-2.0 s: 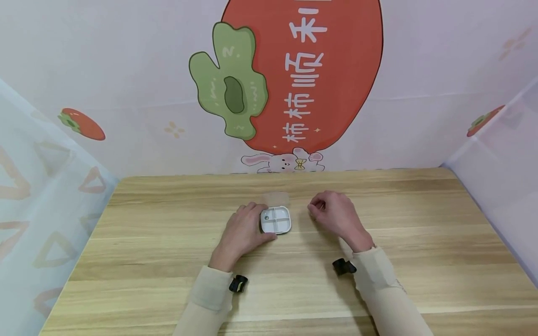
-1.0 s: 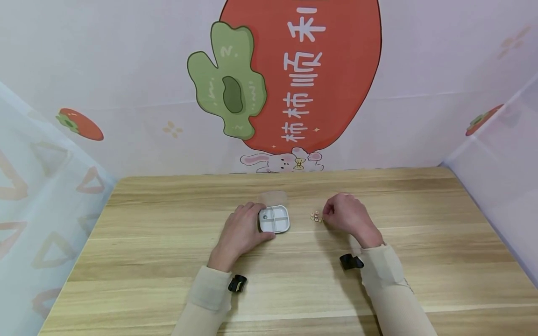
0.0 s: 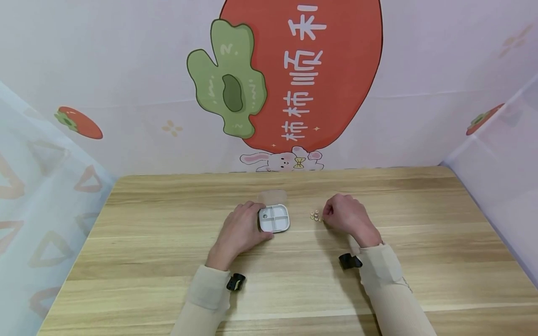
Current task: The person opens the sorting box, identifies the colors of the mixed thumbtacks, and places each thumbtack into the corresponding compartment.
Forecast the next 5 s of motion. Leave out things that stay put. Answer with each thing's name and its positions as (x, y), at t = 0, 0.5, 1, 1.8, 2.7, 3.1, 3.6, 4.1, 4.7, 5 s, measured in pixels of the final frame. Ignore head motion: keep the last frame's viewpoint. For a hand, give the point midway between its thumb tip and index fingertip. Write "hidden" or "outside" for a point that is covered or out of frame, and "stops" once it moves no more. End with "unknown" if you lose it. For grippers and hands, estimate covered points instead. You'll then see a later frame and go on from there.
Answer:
blue thumbtack: hidden hidden hidden (309, 204) (308, 204) (309, 201) (311, 201) (311, 200) (301, 205) (292, 209)
right hand: (325, 218) (326, 218) (320, 212) (308, 206) (308, 206) (309, 203) (310, 203) (311, 202) (300, 206) (290, 211)

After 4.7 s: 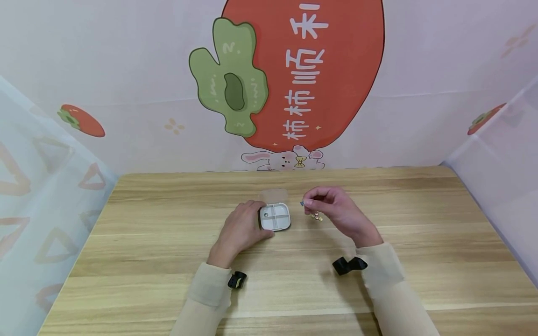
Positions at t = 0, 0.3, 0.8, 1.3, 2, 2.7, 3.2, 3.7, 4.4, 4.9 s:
white four-compartment sorting box with clear lid: (275, 217) (276, 217) (282, 222) stops
blue thumbtack: (302, 203) (292, 208) (287, 216) (283, 221) stops
left hand: (265, 221) (267, 221) (273, 226) (278, 229) stops
right hand: (301, 204) (291, 210) (285, 218) (281, 220) (281, 221) (281, 220) (281, 220) (280, 220) (284, 216) (291, 212)

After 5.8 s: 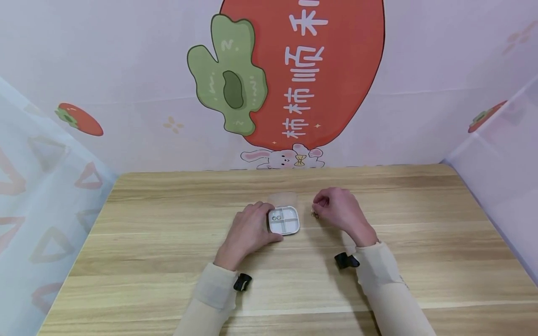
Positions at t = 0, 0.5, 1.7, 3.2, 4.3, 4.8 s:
green thumbtack: hidden hidden hidden (309, 204) (317, 196) (315, 196)
right hand: (311, 207) (317, 208) (321, 218) (308, 205) (317, 198) (315, 198)

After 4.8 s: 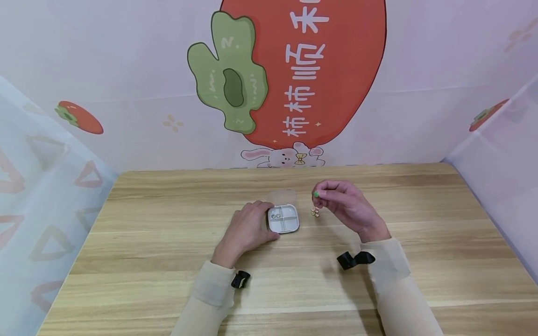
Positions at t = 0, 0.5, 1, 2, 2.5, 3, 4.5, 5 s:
green thumbtack: (315, 194) (309, 194) (302, 199) (289, 210) (288, 214) stops
right hand: (315, 197) (307, 195) (300, 200) (287, 213) stops

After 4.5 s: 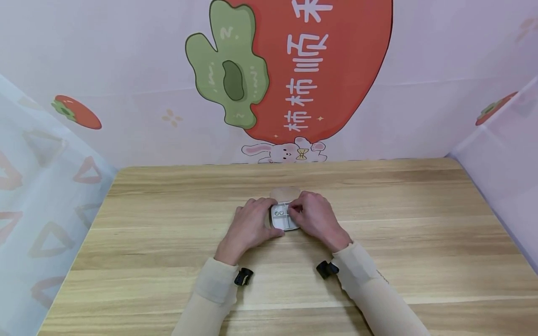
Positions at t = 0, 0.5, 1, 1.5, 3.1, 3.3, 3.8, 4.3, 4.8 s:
right hand: (286, 210) (286, 210) (299, 204) (309, 204) unknown

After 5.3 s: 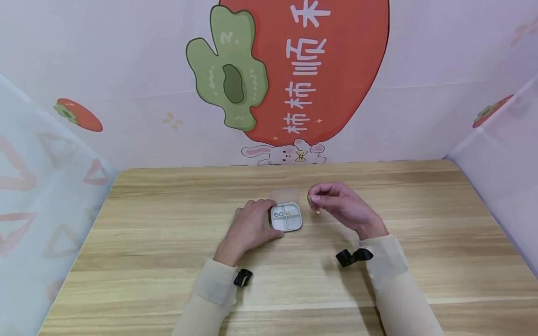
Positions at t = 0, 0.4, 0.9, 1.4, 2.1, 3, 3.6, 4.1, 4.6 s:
green thumbtack: (309, 198) (309, 198) (299, 203) (293, 209) (292, 211) stops
right hand: (309, 201) (307, 200) (297, 203) (291, 210) stops

